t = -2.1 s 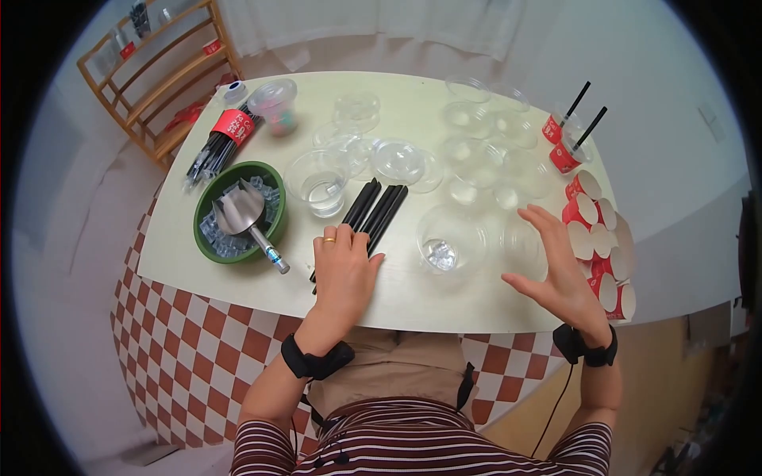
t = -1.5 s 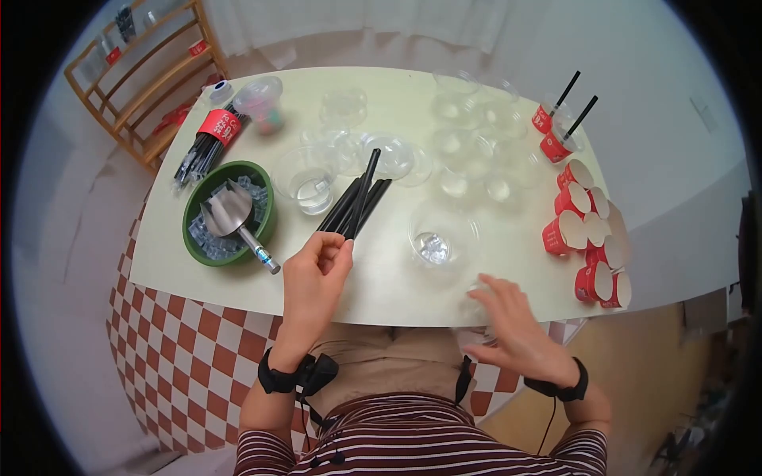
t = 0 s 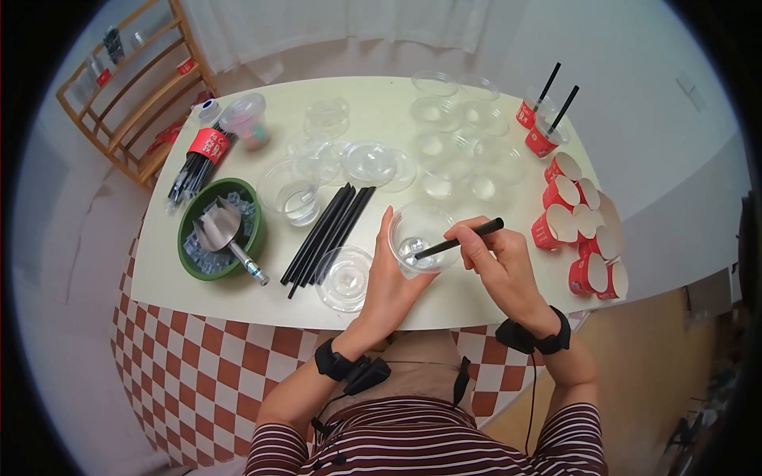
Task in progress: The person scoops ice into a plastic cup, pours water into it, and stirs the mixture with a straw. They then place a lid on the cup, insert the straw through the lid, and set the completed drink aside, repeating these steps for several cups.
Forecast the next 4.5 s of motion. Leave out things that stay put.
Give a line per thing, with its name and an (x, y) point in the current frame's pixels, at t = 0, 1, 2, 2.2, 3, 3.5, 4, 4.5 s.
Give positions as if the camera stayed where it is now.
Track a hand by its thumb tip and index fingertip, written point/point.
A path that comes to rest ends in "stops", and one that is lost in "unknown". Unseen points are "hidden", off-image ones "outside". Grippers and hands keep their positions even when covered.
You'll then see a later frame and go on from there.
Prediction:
black straw: (458, 239) (453, 245) (459, 244) (455, 236) (461, 237) (461, 236) (450, 243) (444, 260)
left hand: (437, 272)/(391, 211) (438, 272)/(410, 222) (438, 271)/(410, 222) (439, 271)/(411, 221) (440, 272)/(412, 223) (439, 273)/(411, 222) (439, 275)/(404, 219) (362, 279)/(352, 240)
right hand: (458, 233)/(449, 236) (450, 244)/(451, 244) (451, 243)/(452, 239) (448, 239)/(449, 232) (450, 235)/(453, 231) (451, 235)/(455, 233) (442, 250)/(445, 239) (442, 268)/(441, 252)

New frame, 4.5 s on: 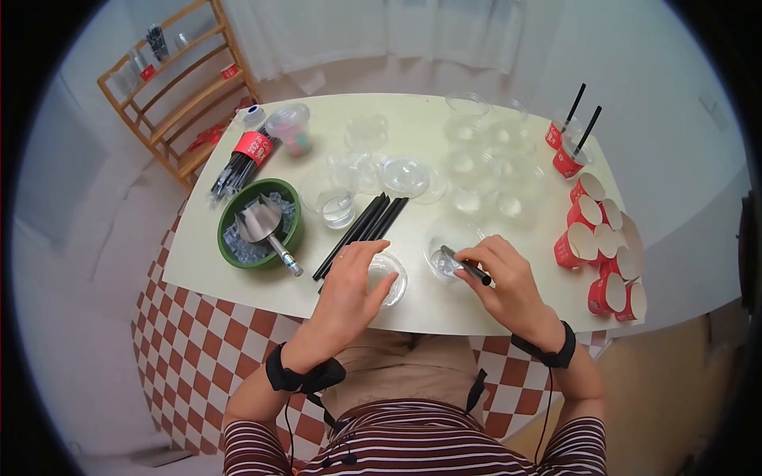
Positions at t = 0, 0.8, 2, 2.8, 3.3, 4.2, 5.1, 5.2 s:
clear plastic lid: (379, 280) (376, 275) (458, 242) (458, 244) (456, 246) (459, 246) (445, 247) (444, 247)
black straw: (466, 265) (470, 268) (563, 233) (470, 232) (469, 227) (471, 227) (454, 230) (452, 229)
left hand: (389, 278)/(383, 241) (391, 303)/(387, 257) (473, 274)/(465, 216) (475, 288)/(458, 211) (440, 254)/(437, 210) (439, 232)/(447, 209) (449, 288)/(424, 216) (453, 291)/(434, 223)
right hand: (463, 273)/(462, 257) (470, 274)/(464, 260) (546, 231)/(552, 222) (461, 242)/(470, 232) (451, 279)/(462, 209) (448, 282)/(458, 212) (538, 261)/(550, 242) (554, 265)/(565, 253)

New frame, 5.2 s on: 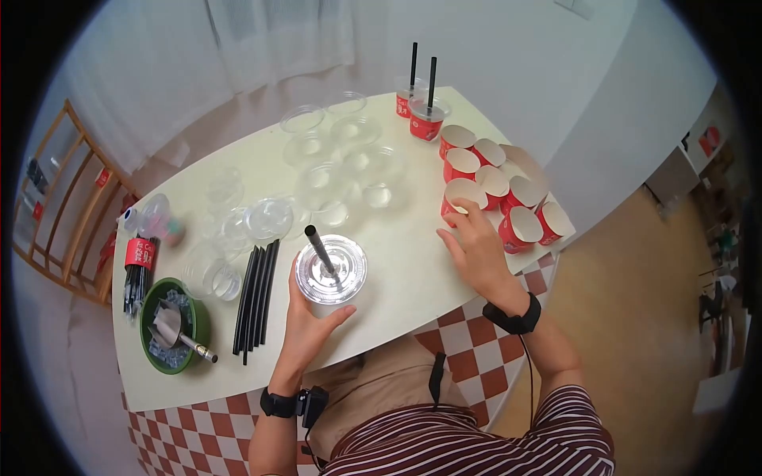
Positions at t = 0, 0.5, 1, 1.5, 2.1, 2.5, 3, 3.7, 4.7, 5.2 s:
clear plastic cup: (331, 274) (304, 266) (350, 267) (350, 279) (353, 279) (353, 281) (354, 287) (355, 289) (390, 272) (406, 261)
clear plastic lid: (331, 269) (304, 261) (349, 262) (349, 276) (353, 273) (355, 273) (354, 282) (354, 284) (391, 263) (410, 249)
black straw: (321, 253) (270, 241) (338, 231) (353, 253) (366, 239) (364, 247) (359, 259) (359, 263) (413, 233) (434, 210)
red paper cup sleeve: (463, 200) (386, 260) hidden hidden (349, 297) (348, 303) hidden hidden (384, 305) (394, 291)
red paper cup sleeve: (456, 142) (456, 142) (456, 142) (456, 142) (456, 142) (456, 142) (452, 140) (440, 174) (444, 179) (444, 179)
red paper cup sleeve: (461, 165) (461, 165) (461, 165) (461, 165) (461, 165) (461, 165) (457, 172) (459, 204) (459, 210) (459, 210)
left hand: (350, 310)/(305, 255) (342, 291)/(298, 245) (377, 295)/(340, 248) (379, 306)/(344, 256) (380, 305)/(343, 269) (379, 312)/(341, 273) (381, 317)/(335, 264) (383, 316)/(345, 270) (418, 305)/(373, 254) (427, 300)/(370, 237)
right hand: (441, 235)/(447, 219) (398, 300)/(394, 285) (406, 304)/(403, 290) (361, 318)/(348, 241) (365, 316)/(343, 252) (419, 196)/(417, 160) (460, 153)/(451, 146) (453, 185)/(450, 181) (401, 319)/(392, 232) (408, 297)/(403, 221)

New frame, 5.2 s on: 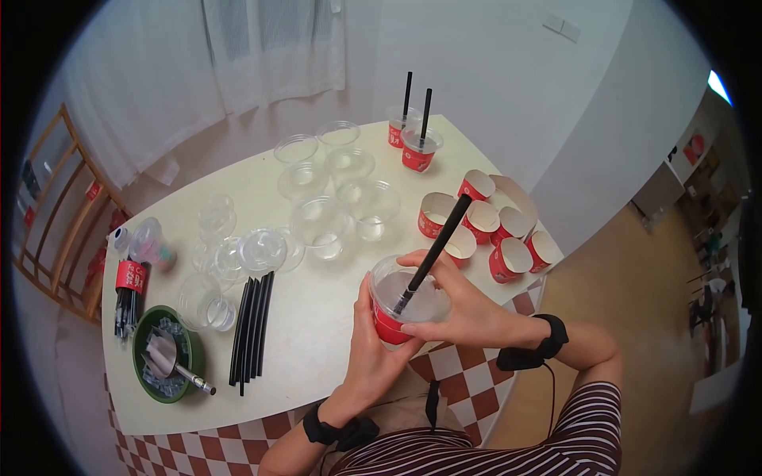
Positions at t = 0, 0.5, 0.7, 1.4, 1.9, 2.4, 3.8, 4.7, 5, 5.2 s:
clear plastic cup: (405, 299) (447, 151) (441, 158) (437, 172) (440, 174) stops
clear plastic lid: (410, 288) (451, 137) (443, 145) (439, 162) (442, 164) stops
black straw: (433, 252) (476, 114) (463, 125) (452, 146) stops
red paper cup sleeve: (392, 326) (438, 167) (435, 173) (430, 184) (434, 186) stops
clear plastic cup: (368, 209) (368, 209) (368, 209) (368, 209) (368, 209) (368, 209) (368, 209) (362, 313) (324, 341) (305, 374)
left hand: (424, 334)/(368, 274) (405, 353)/(367, 303) (405, 356)/(376, 309) (402, 356)/(381, 314) (399, 355)/(382, 315) (398, 355)/(381, 316) (372, 364)/(366, 341) (365, 358)/(309, 317) (337, 380)/(281, 338) (319, 418)/(256, 373)
right hand: (408, 335)/(402, 261) (435, 153)/(458, 127) (427, 159)/(454, 135) (425, 178)/(447, 156) (430, 181)/(449, 162) (436, 179)/(446, 162) (388, 251)/(380, 232) (388, 356)/(369, 338) (344, 373)/(321, 363) (280, 359)/(246, 342)

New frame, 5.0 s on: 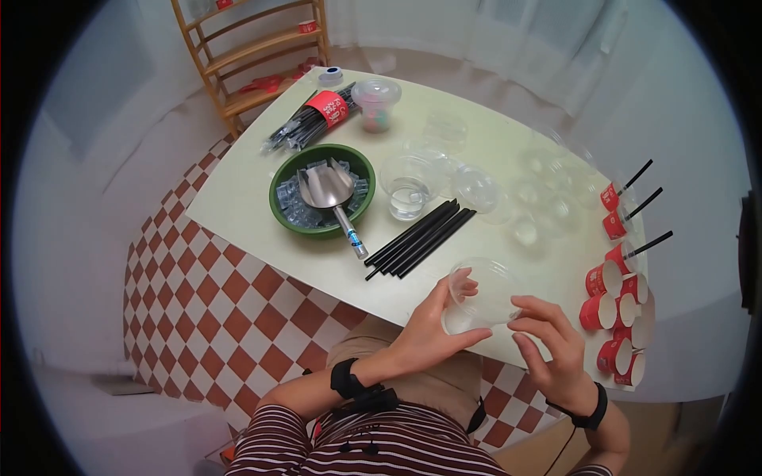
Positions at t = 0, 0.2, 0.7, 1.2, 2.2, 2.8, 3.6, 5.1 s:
clear plastic cup: (479, 297) (441, 309) (318, 301) (308, 277) (321, 268) (315, 266) (279, 253) (264, 251)
metal ice scoop: (329, 189) (329, 189) (330, 186) (341, 162) (342, 190) (336, 192) (325, 192) (324, 177)
left hand: (484, 336)/(466, 268) (442, 354)/(427, 276) (331, 340)/(293, 268) (316, 310)/(277, 246) (324, 302)/(294, 232) (322, 301)/(292, 233) (294, 284)/(258, 229) (283, 279)/(246, 234)
right hand: (516, 335)/(518, 313) (485, 284)/(479, 248) (346, 245)/(338, 230) (344, 132)/(349, 140) (390, 181)/(375, 178) (380, 216)/(372, 200) (372, 218)/(363, 206) (381, 205)/(368, 188)

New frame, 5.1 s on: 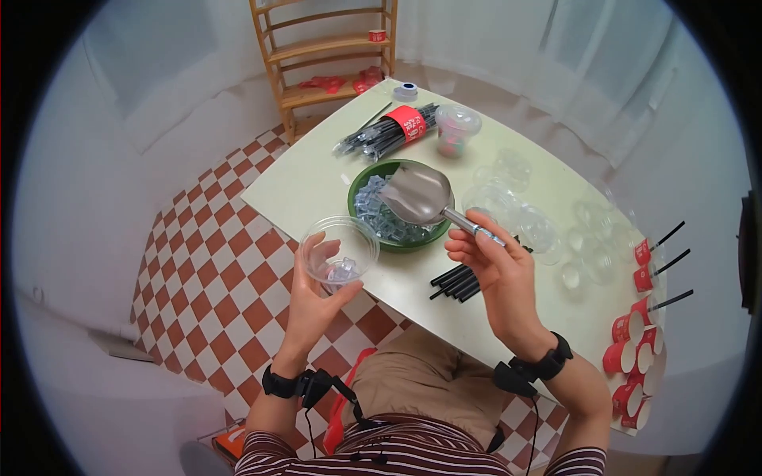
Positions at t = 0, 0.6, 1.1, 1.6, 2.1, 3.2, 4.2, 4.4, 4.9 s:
clear plastic cup: (339, 255) (398, 324) (526, 326) (567, 315) stops
metal ice scoop: (419, 195) (418, 216) stops
clear plastic cup of water: (486, 219) (486, 219) (486, 219) (486, 219) (481, 218) (535, 286) (538, 298) (541, 300) (543, 301)
left hand: (358, 286)/(323, 233) (404, 368)/(387, 283) (515, 365)/(519, 294) (515, 304)/(504, 260) (492, 243)/(457, 204) (528, 317)/(522, 265) (516, 325)/(530, 273) (517, 324)/(534, 274) (517, 324)/(537, 274)
right hand: (481, 235)/(465, 215) (472, 270)/(462, 250) (521, 362)/(550, 311) (544, 339)/(574, 306) (555, 351)/(585, 323) (505, 357)/(540, 311) (501, 367)/(535, 318) stops

